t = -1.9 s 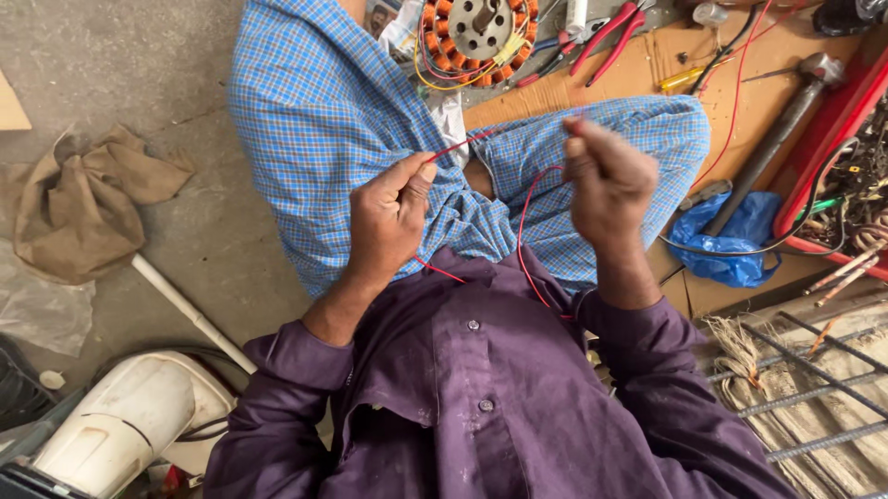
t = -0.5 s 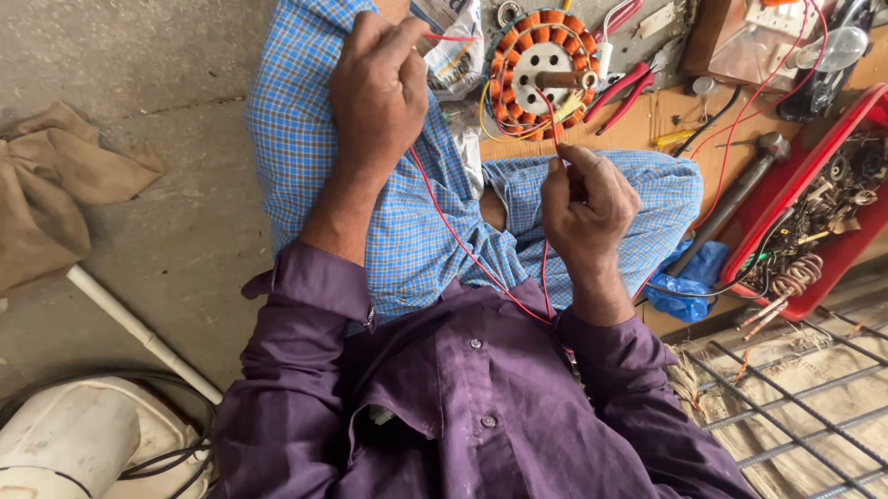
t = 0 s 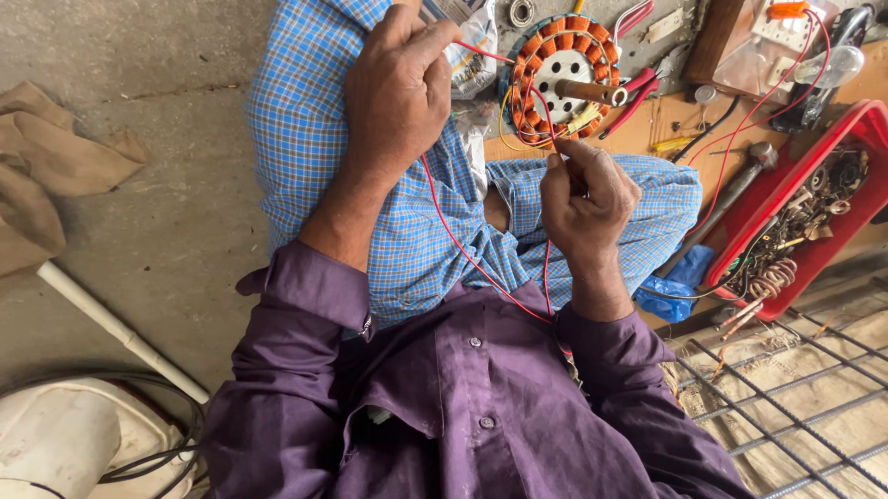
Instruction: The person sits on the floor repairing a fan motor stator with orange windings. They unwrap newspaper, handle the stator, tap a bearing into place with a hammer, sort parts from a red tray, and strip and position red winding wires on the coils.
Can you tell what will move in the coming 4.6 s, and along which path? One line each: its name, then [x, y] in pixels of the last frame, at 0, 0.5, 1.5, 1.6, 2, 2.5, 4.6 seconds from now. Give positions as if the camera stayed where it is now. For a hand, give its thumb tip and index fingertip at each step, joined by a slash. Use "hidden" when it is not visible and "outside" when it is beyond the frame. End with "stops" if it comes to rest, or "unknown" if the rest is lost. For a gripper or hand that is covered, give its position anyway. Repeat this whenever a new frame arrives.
red test lead wire: [436, 202] [436, 203] [431, 203] [431, 203] [430, 201] [434, 202] [549, 318]
red test lead wire: [554, 139] [549, 141] [554, 140] [560, 136] [558, 136] [586, 223] hidden
left hand: [440, 48]/[452, 29] [439, 46]/[456, 29] [435, 48]/[452, 33] [435, 48]/[452, 32] [435, 47]/[451, 34] [434, 45]/[451, 31] [572, 235]/[572, 235]
right hand: [557, 156]/[562, 143] [554, 157]/[558, 144] [554, 156]/[560, 143] [560, 155]/[566, 142] [560, 151]/[567, 138] [630, 169]/[636, 159] unknown

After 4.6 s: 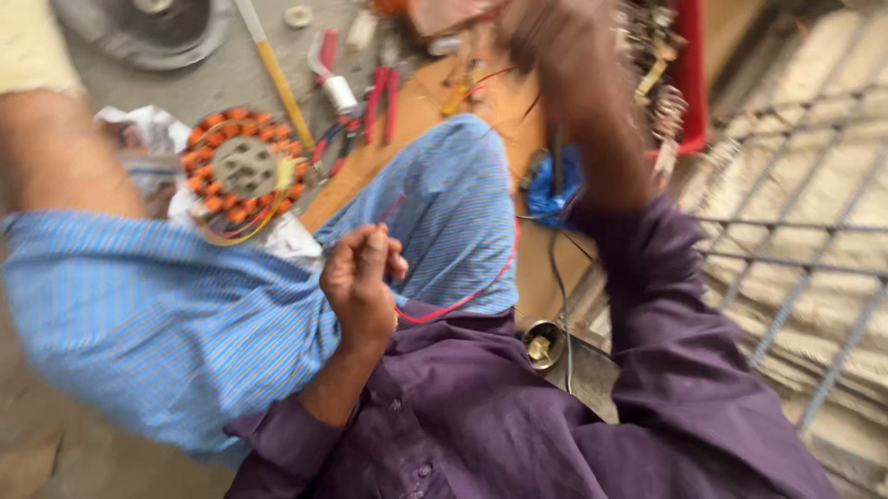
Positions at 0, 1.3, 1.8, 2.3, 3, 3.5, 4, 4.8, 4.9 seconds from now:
red test lead wire: [451, 308] [535, 114] stops
wooden test lamp socket board: [451, 14] outside hidden hidden hidden hidden hidden outside outside
red and yellow stator lead wires: [239, 236] [239, 236] [239, 236] [239, 236] [246, 219] [249, 215] [285, 220] [297, 180] [296, 175]
left hand: [383, 237]/[388, 236] [439, 286]/[413, 292] [446, 285]/[420, 293] [452, 283]/[431, 284] [206, 228]/[227, 208] [236, 213]/[232, 195] [284, 228]/[287, 220] [290, 189]/[289, 189] [287, 177]/[284, 176]

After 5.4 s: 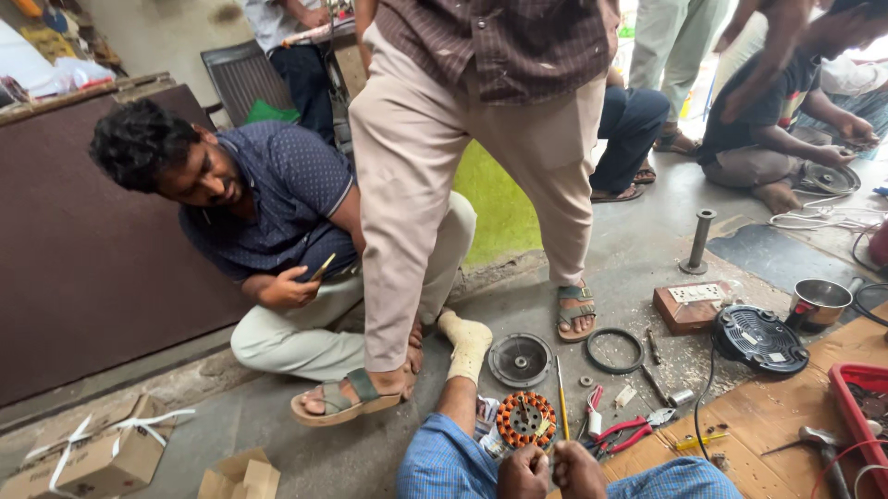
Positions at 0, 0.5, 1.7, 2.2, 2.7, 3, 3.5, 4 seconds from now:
red and yellow stator lead wires: [547, 446] [544, 449] [544, 451] [544, 452] [553, 475] [544, 473] stops
left hand: [545, 458]/[542, 458] [548, 462]/[547, 458] [543, 457]/[546, 464] [542, 460]/[545, 462] [547, 487]/[541, 480] [535, 482]/[536, 482] stops
right hand: [556, 435]/[555, 439] [546, 442]/[542, 441] [550, 459]/[550, 454] [549, 453]/[544, 449] [560, 476]/[556, 467] [557, 486]/[557, 464] [546, 478]/[549, 467] [545, 477]/[548, 466]

